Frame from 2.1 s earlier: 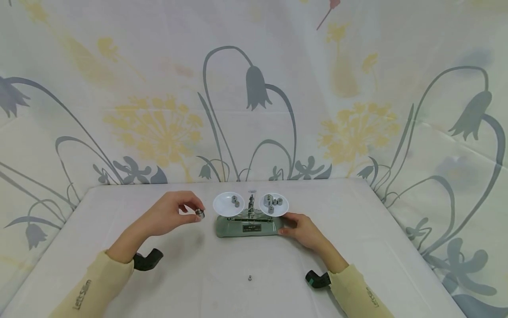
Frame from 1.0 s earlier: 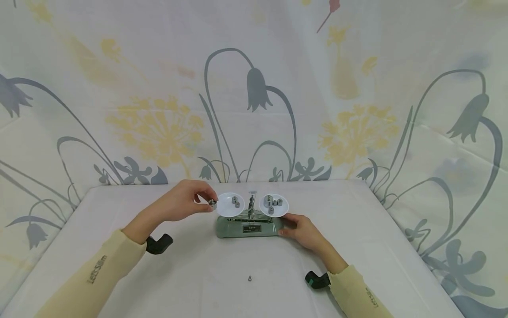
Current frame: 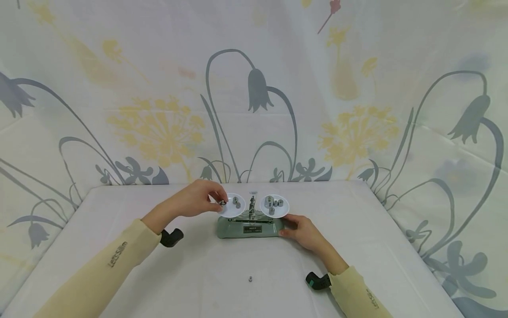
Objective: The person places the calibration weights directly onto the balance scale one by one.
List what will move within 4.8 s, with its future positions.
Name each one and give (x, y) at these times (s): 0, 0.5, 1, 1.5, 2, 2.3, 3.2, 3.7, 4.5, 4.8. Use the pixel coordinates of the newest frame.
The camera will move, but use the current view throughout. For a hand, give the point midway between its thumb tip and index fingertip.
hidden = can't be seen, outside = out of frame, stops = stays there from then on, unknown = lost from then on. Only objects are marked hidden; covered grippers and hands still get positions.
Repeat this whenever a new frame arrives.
left hand: (226, 205) (229, 203) (230, 200) (232, 200) (230, 199) (227, 200) (214, 217) (225, 239) (254, 273) (255, 277)

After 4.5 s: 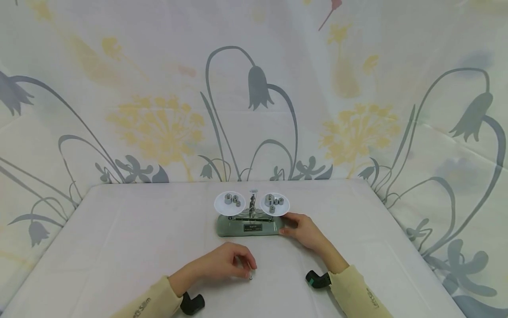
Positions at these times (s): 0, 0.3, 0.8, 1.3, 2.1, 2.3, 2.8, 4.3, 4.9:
tiny silver calibration weight: (251, 277) (251, 277) (251, 277) (252, 275) (251, 269) (250, 267) (244, 263) (217, 224) (218, 213)
left hand: (255, 271) (255, 275) (254, 277) (256, 276) (254, 269) (253, 267) (247, 262) (221, 223) (220, 213)

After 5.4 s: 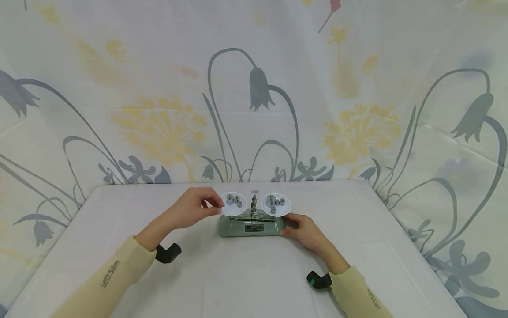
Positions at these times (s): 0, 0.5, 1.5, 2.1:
tiny silver calibration weight: (221, 209) (225, 205) (232, 206) (232, 206)
left hand: (224, 209) (228, 205) (234, 206) (235, 207)

